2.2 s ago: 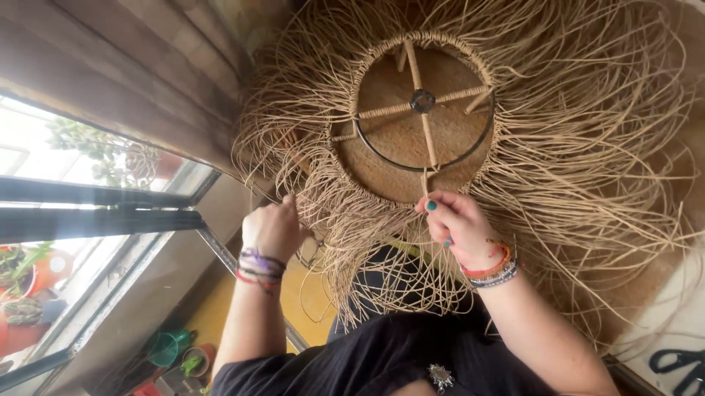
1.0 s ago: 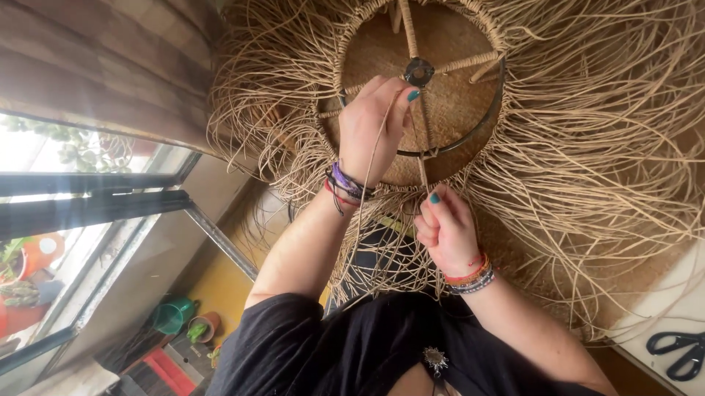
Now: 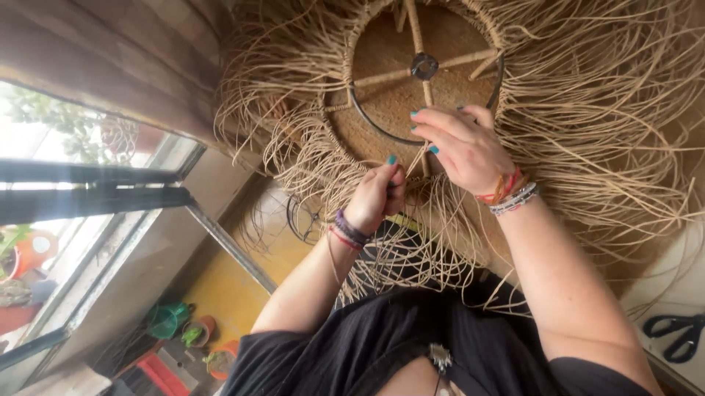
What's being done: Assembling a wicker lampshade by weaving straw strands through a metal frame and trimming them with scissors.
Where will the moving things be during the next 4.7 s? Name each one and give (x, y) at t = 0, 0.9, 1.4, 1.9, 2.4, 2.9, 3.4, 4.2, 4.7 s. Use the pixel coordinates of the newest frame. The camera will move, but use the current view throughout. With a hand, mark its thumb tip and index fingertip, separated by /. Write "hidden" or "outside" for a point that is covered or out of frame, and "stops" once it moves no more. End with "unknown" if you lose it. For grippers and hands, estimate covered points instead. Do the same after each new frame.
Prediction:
wicker lampshade on metal frame: (422, 77) (423, 71) (424, 72) (467, 26) (468, 20) (466, 42) (425, 79) (415, 84) (415, 84)
straw strand: (412, 165) (357, 126) (334, 87) hidden hidden hidden hidden hidden hidden
left hand: (393, 159)/(393, 185) (324, 119)/(334, 141) (298, 103)/(318, 92) (272, 117)/(293, 112) (375, 146)/(373, 141) (387, 188)/(389, 170) (355, 159)/(359, 154) (625, 327)/(622, 318) (690, 334)/outside
right hand: (438, 140)/(414, 133) (435, 144)/(436, 139) (417, 141)/(432, 139) (451, 94)/(470, 96) (470, 44)/(486, 7) (463, 46)/(455, 28) (419, 97)/(423, 51) (624, 322)/(639, 304) (670, 331)/(681, 317)

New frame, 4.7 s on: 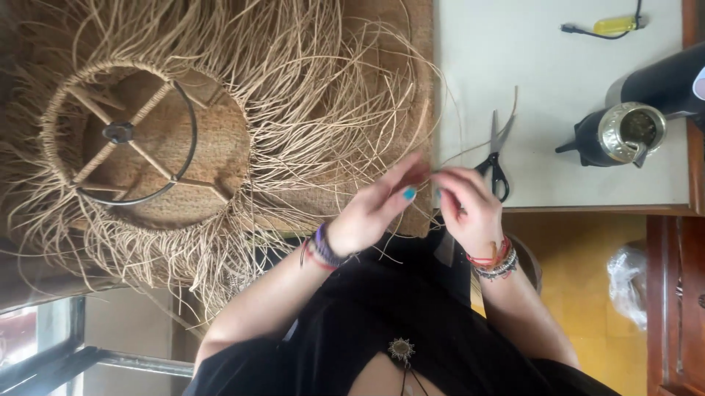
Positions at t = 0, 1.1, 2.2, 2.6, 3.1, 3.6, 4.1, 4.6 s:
straw strand: (432, 174) (427, 134) (396, 148) (380, 197) (325, 224) (287, 219) (297, 236) (269, 258)
left hand: (407, 190)/(421, 155) (398, 157)/(412, 161) (334, 104)/(368, 114) (383, 258)/(381, 261) (240, 155)/(253, 172) (271, 216)/(290, 202) (274, 221)/(293, 231) (153, 232)/(162, 224)
right hand: (441, 188)/(432, 174) (435, 146)/(417, 157) (450, 191)/(437, 188) (409, 177)/(381, 169) (381, 234)/(386, 258) (309, 232)/(303, 235) (312, 231)/(320, 252) (369, 248)/(367, 245)

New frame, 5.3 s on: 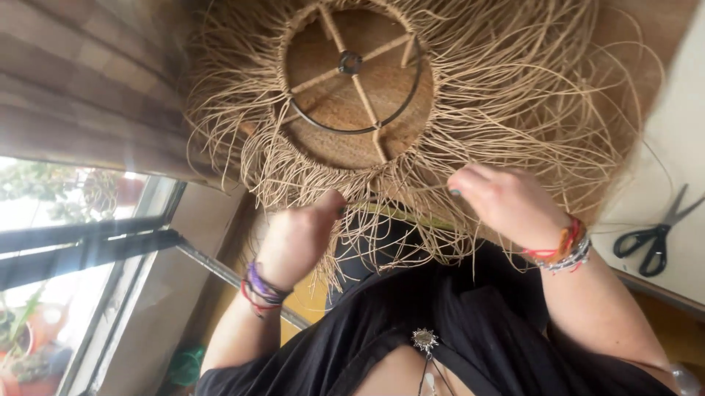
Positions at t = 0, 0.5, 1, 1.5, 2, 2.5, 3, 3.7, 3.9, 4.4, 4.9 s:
straw strand: (397, 192) (363, 176) (348, 128) (368, 149) (372, 136) (371, 144) (367, 152) (355, 157) (337, 138) (342, 109) (352, 151)
left hand: (332, 214)/(338, 211) (286, 192)/(283, 173) (333, 135)/(328, 107) (358, 192)/(366, 202) (381, 114)/(383, 115) (371, 172)/(384, 163) (340, 190)/(343, 169) (349, 145)/(361, 143) (339, 105)/(348, 114) (321, 67)/(331, 82) (327, 162)/(338, 178)
right hand: (462, 189)/(453, 189) (419, 163)/(410, 166) (360, 122)/(353, 121) (386, 163)/(370, 156) (387, 149)/(383, 142) (391, 173)/(394, 159) (376, 166)/(367, 168) (371, 155)/(367, 155) (372, 156)/(372, 162) (376, 168)/(378, 176) (362, 210)/(363, 217)

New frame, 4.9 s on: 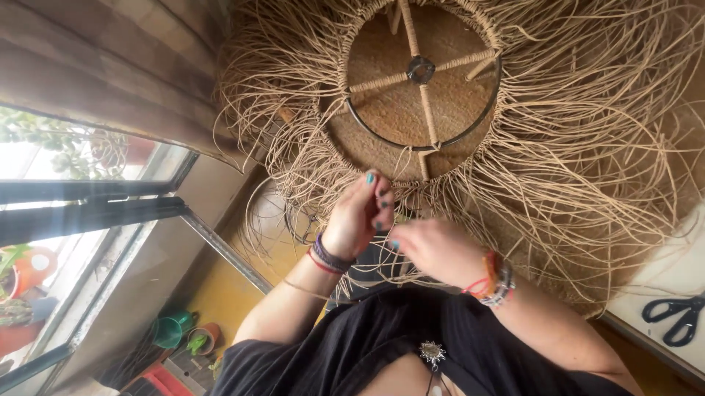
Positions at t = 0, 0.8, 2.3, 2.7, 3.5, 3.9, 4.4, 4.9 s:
straw strand: (401, 167) (359, 137) (387, 146) (386, 140) hidden hidden hidden hidden
straw strand: hidden hidden hidden hidden hidden hidden (668, 278) (645, 296)
left hand: (372, 174)/(380, 193) (326, 106)/(334, 129) (380, 147)/(388, 155) (383, 142)/(383, 143) (275, 109)/(270, 115) (544, 218)/(548, 215) (679, 288)/(701, 272) (667, 210)/(696, 213)
right hand: (397, 230)/(395, 237) (410, 156)/(411, 143) (397, 146)/(394, 141) (400, 146)/(398, 143) (400, 178)/(392, 151) (569, 269)/(576, 243) (661, 297)/(663, 284) outside/(687, 333)

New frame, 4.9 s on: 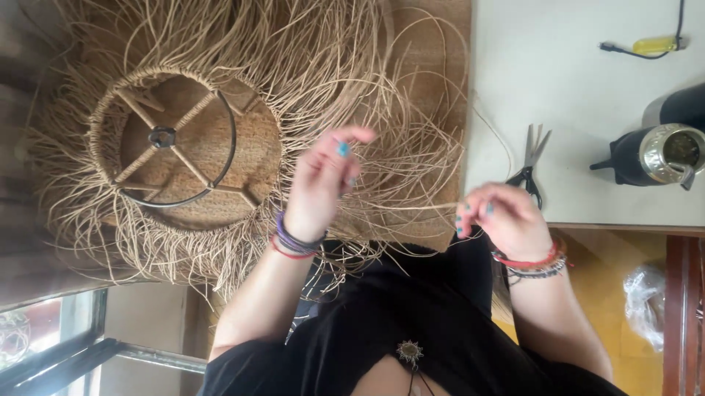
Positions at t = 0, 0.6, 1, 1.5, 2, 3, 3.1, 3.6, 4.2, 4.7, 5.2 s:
straw strand: (424, 206) (442, 140) (447, 132) (463, 150) (456, 175) (367, 234) (363, 238) (334, 226) (328, 241) (345, 249) (291, 233)
left hand: (344, 144)/(369, 134) (389, 166)/(414, 170) (386, 81)/(403, 89) (423, 120)/(443, 124) (440, 162)/(455, 163) (331, 205)/(347, 199) (325, 211)/(339, 203) (311, 214)/(324, 206) (253, 201)/(264, 206) (339, 269)/(295, 209) (234, 269)/(242, 262)
right hand: (477, 210)/(466, 216) (448, 159)/(430, 164) (497, 165)/(492, 178) (495, 178)/(483, 186) (488, 185)/(468, 193) (432, 212)/(406, 205) (423, 212)/(401, 217) (366, 236)/(358, 239) (398, 248)/(391, 248) (351, 248)/(353, 247) (343, 205)/(342, 206)

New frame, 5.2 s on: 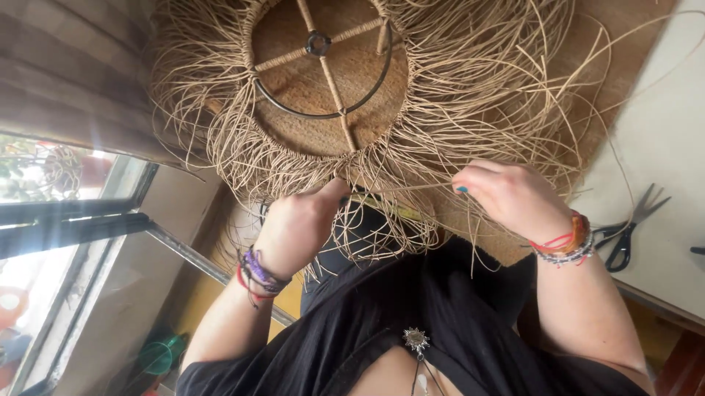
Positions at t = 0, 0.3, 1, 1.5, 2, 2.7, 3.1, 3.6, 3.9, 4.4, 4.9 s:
straw strand: (402, 189) (375, 188) (318, 151) (306, 109) (329, 137) (325, 122) (344, 152) (322, 129) (330, 136) (317, 129) (319, 91)
left hand: (335, 200)/(343, 197) (308, 200)/(316, 202) (231, 198)/(224, 161) (297, 118)/(295, 107) (331, 181)/(337, 169) (312, 110)/(335, 129) (353, 167)/(363, 146) (266, 174)/(265, 171) (286, 182)/(279, 134) (322, 109)/(324, 111) (303, 48)/(304, 58)
right hand: (465, 184)/(459, 184) (440, 177)/(436, 176) (368, 136)/(344, 137) (326, 114)/(322, 98) (347, 169)/(329, 158) (354, 148)/(347, 145) (357, 162)/(342, 152) (344, 157)/(331, 155) (337, 157)/(324, 151) (347, 140)/(338, 139) (357, 157)/(352, 161)

